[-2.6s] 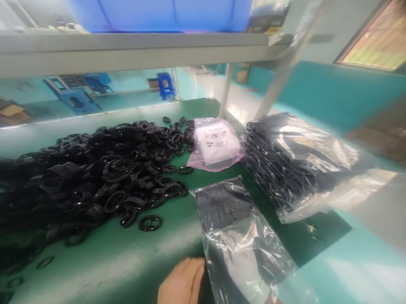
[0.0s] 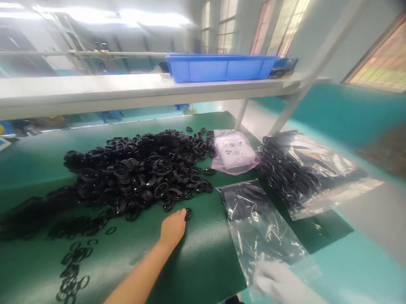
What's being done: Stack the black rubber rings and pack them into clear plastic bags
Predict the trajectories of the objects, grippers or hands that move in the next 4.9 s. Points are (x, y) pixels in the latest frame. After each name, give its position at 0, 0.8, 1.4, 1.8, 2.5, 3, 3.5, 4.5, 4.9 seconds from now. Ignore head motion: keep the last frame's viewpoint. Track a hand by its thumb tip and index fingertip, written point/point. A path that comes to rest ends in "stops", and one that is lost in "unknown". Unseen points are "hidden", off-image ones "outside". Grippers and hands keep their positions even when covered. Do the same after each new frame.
stack of black rubber rings: (187, 215) (177, 245) (179, 241) (180, 250) (184, 235) (192, 237) (182, 239) (183, 238) (187, 239)
left hand: (183, 221)/(185, 218) (174, 236)/(183, 232) (170, 234)/(178, 231) (171, 240)/(181, 233) (166, 240)/(171, 236) (172, 282)/(184, 254) (176, 259)/(178, 226) (153, 210)/(158, 206) (138, 273)/(143, 251)

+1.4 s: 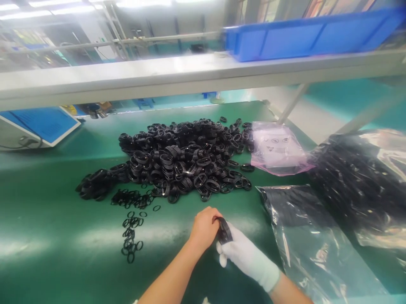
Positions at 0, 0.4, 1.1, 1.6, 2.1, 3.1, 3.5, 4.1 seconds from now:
stack of black rubber rings: (223, 231) (223, 239) (221, 224) (232, 230) (220, 228) (219, 227) (221, 229) (217, 227)
left hand: (215, 222)/(223, 221) (215, 227)/(225, 223) (206, 226)/(210, 222) (215, 265)/(225, 243) (218, 245)/(217, 215) (194, 195)/(198, 192) (182, 247)/(186, 229) (212, 242)/(214, 215)
right hand: (226, 251)/(216, 227) (221, 240)/(216, 229) (232, 235)/(226, 218) (234, 229)/(235, 222) (224, 230)/(224, 218) (221, 229)/(220, 221) stops

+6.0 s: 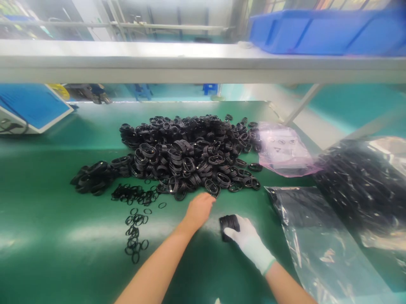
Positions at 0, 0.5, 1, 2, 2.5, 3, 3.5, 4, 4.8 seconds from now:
stack of black rubber rings: (229, 226) (228, 226) (226, 225) (225, 224) (221, 225) stops
left hand: (211, 206)/(219, 203) (215, 222)/(214, 225) (221, 227)/(219, 230) (202, 221)/(205, 199) (211, 240)/(212, 212) (215, 245)/(213, 216) (214, 247)/(216, 217) stops
right hand: (229, 229)/(230, 221) (229, 229)/(230, 222) (225, 230)/(230, 221) (223, 232)/(232, 217) (224, 232)/(230, 220) (221, 232)/(235, 216) (220, 232)/(233, 217) (223, 232)/(234, 217) (219, 231)/(238, 214)

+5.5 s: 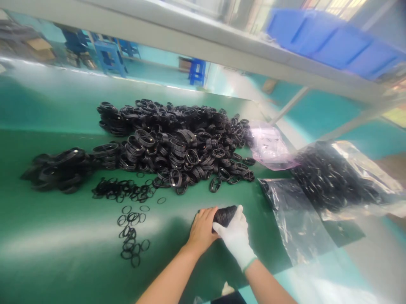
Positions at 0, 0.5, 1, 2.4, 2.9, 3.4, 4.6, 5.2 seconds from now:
clear plastic bag: (293, 218) (293, 218) (301, 212) hidden (296, 214) (297, 213) (302, 217) (302, 214)
stack of black rubber rings: (225, 218) (227, 212) outside hidden (309, 219) stops
left hand: (217, 232)/(218, 208) (221, 225)/(223, 205) (328, 271)/(343, 259) unknown
right hand: (218, 224)/(242, 207) (224, 221)/(244, 201) outside/(366, 303) unknown

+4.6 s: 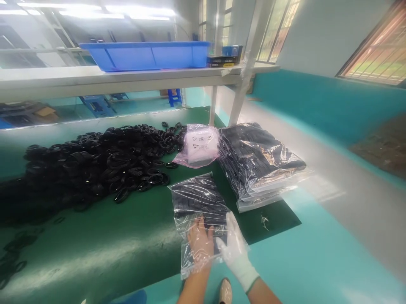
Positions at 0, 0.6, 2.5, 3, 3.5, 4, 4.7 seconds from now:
clear plastic bag: (204, 221) (203, 218) hidden (166, 216) stops
small bunch of black rubber rings: hidden hidden hidden (150, 183) (125, 213) (121, 229) (97, 224)
left hand: (209, 227)/(203, 217) (207, 228)/(203, 217) (125, 230)/(127, 229) (134, 198)/(139, 197) (111, 219)/(118, 209) (120, 222)/(131, 209) (97, 238)/(103, 232)

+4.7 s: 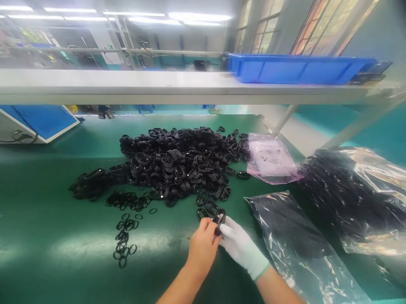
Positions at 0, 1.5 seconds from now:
small bunch of black rubber rings: (218, 223) (210, 237)
left hand: (215, 237)/(219, 232) (203, 222)/(209, 216)
right hand: (226, 226)/(218, 216) (218, 228)/(206, 228)

